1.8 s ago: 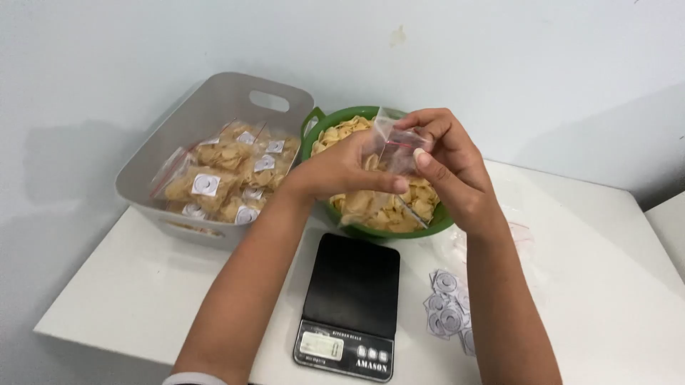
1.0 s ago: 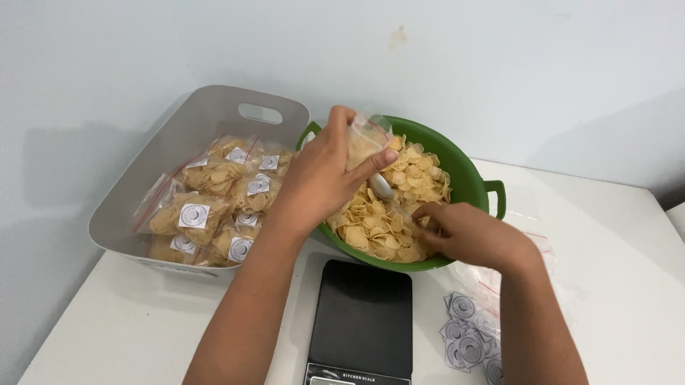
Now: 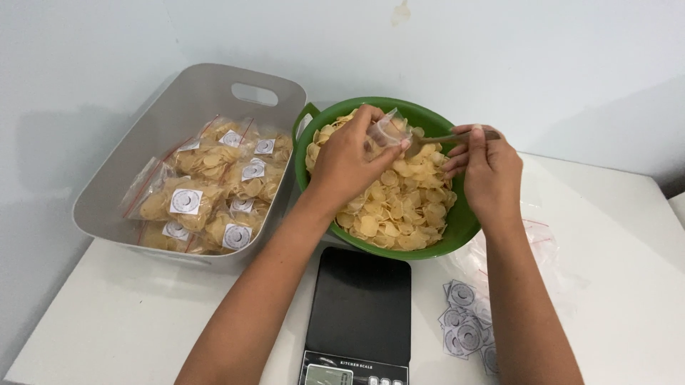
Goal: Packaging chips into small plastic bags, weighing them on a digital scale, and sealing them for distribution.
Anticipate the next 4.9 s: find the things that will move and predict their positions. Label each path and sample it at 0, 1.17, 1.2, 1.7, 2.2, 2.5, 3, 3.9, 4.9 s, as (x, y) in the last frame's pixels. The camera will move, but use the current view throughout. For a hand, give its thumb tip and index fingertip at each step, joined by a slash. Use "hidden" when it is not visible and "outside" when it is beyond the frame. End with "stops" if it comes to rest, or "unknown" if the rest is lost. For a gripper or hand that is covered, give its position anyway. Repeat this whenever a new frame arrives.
metal spoon: (446, 139) (423, 154) (424, 155) (464, 133) (490, 132) (488, 126) (432, 163) (427, 153) (466, 135)
left hand: (405, 150)/(384, 125) (406, 148)/(379, 121) (405, 148)/(378, 120) (409, 151)/(378, 124) (412, 160)/(382, 126) (413, 161)/(381, 126) (411, 162)/(383, 122) (405, 147)/(371, 115) (418, 159)/(381, 126)
right hand: (481, 131)/(454, 135) (445, 149)/(424, 148) (447, 149)/(425, 148) (511, 131)/(484, 129) (549, 126)/(512, 131) (564, 125)/(518, 126) (463, 140)/(434, 157) (473, 137)/(443, 143) (520, 129)/(484, 129)

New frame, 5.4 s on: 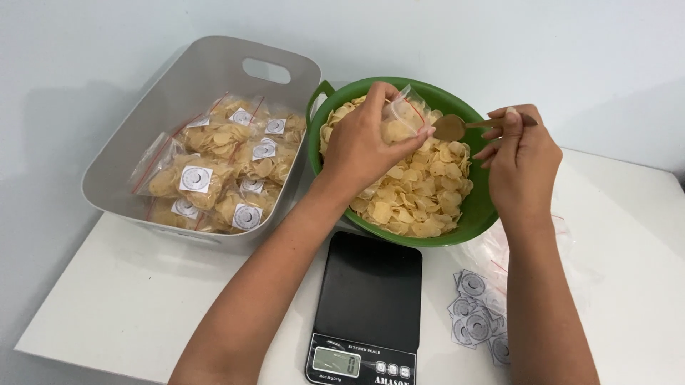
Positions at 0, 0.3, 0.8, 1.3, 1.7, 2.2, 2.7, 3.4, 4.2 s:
small clear zip bag of chips: (401, 122) (402, 122) (402, 122) (401, 122) (402, 126) (402, 129) (400, 127) (401, 143) (419, 258)
metal spoon: (481, 124) (457, 145) (440, 150) (453, 135) (502, 117) (502, 123) (481, 127) (441, 172) (425, 199)
left hand: (431, 132)/(396, 107) (432, 137)/(398, 102) (429, 137)/(396, 102) (428, 138)/(396, 104) (429, 136)/(399, 109) (435, 139)/(400, 107) (434, 135)/(402, 104) (446, 128)/(427, 103) (444, 251)/(426, 211)
right hand: (517, 110)/(489, 121) (500, 116)/(469, 136) (479, 134)/(450, 141) (502, 124)/(468, 126) (572, 111)/(533, 114) (585, 114)/(538, 121) (551, 129)/(506, 127) (450, 181)/(447, 177) (381, 287)/(426, 205)

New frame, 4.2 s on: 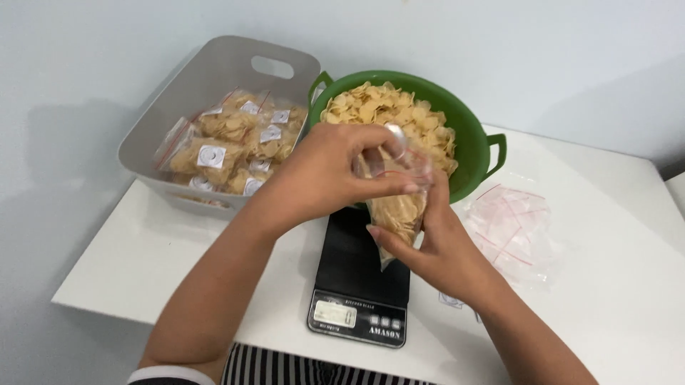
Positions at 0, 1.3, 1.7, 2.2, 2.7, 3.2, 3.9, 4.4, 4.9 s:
small clear zip bag of chips: (397, 205) (363, 255) (363, 255) (363, 255) (363, 255) (363, 254) (398, 159) (388, 99) (365, 124)
left hand: (414, 191)/(401, 163) (302, 224)/(316, 210) (298, 225)/(314, 211) (301, 226)/(314, 214) (301, 224)/(312, 221) (326, 245)/(323, 247) (418, 159)/(406, 37) (417, 118)/(403, 77) (392, 138)/(369, 113)
right hand: (366, 230)/(405, 165) (405, 244)/(397, 229) (407, 247)/(396, 237) (404, 244)/(394, 236) (402, 244)/(390, 239) (400, 244)/(389, 238) (429, 137)/(430, 135) (449, 89)/(451, 78) (400, 174)/(403, 157)

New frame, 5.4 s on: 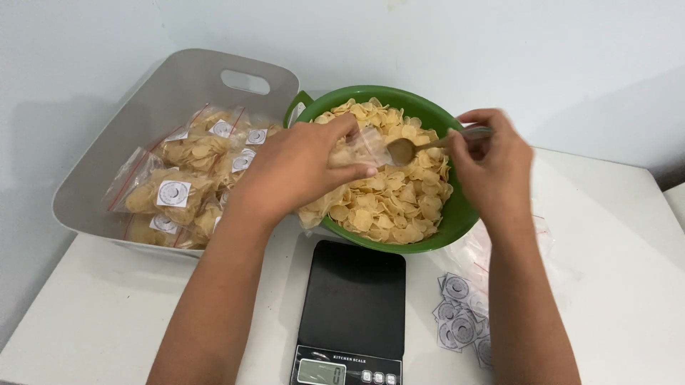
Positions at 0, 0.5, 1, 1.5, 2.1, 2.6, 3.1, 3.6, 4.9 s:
small clear zip bag of chips: (348, 166) (346, 167) (345, 164) (346, 164) (344, 164) (345, 164) (349, 170) (349, 169) (417, 240)
metal spoon: (437, 143) (429, 135) (428, 151) (432, 149) (430, 156) (439, 145) (437, 142) (442, 141) hidden
left hand: (370, 179)/(352, 150) (374, 175)/(351, 156) (370, 176)/(346, 151) (369, 174)/(341, 150) (369, 173)/(345, 147) (372, 173)/(346, 149) (377, 187)/(353, 158) (378, 185)/(352, 151) (459, 338)/(445, 166)
right hand: (450, 137)/(461, 123) (453, 121)/(432, 130) (458, 135)/(435, 143) (461, 131)/(436, 142) (457, 136)/(433, 149) (471, 127)/(448, 138) (476, 125)/(447, 136) (496, 127)/(458, 135) (404, 276)/(399, 233)

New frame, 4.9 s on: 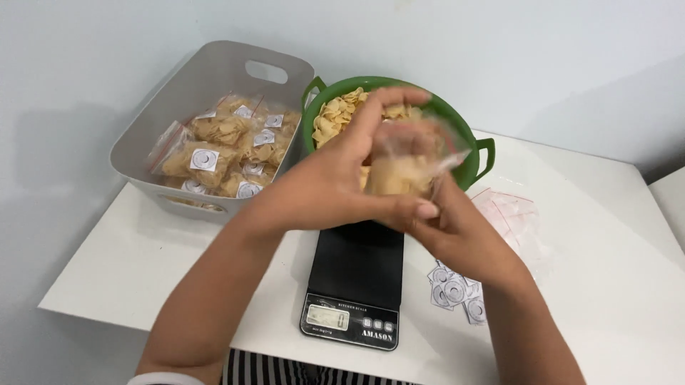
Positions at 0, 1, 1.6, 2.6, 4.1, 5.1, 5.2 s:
small clear zip bag of chips: (407, 173) (356, 251) (360, 251) (360, 251) (362, 254) (408, 132) (399, 114)
left hand: (430, 217)/(426, 106) (331, 229)/(323, 229) (313, 218)/(308, 235) (315, 220)/(309, 239) (325, 232)/(316, 240) (419, 111)/(393, 25) (414, 133)/(413, 54)
right hand: (397, 213)/(394, 181) (386, 237)/(386, 230) (412, 227)/(403, 236) (404, 238)/(402, 251) (402, 241)/(401, 256) (449, 115)/(449, 122) (448, 117)/(444, 119)

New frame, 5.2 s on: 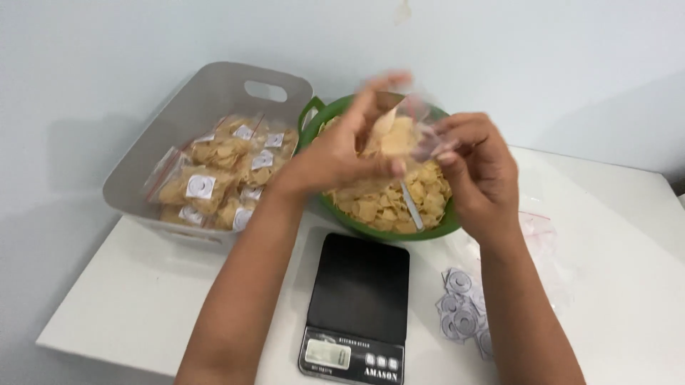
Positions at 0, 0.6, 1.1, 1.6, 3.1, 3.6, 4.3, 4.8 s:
small clear zip bag of chips: (393, 144) (373, 138) (370, 147) (365, 132) (356, 152) stops
metal spoon: (408, 197) (408, 197) (398, 177) (430, 140) (461, 128) (464, 137) (422, 159) (423, 151)
left hand: (405, 174)/(406, 81) (384, 167)/(381, 121) (384, 171)/(372, 132) (370, 152)/(365, 125) (371, 169)/(344, 149) (372, 172)/(352, 151) (369, 173)/(352, 146) (369, 172)/(352, 138)
right hand: (446, 149)/(442, 150) (433, 164)/(432, 155) (405, 210)/(410, 191) (456, 137)/(458, 123) (516, 120)/(487, 124) (506, 114)/(478, 129) (447, 145)/(424, 155) (460, 138)/(436, 143)

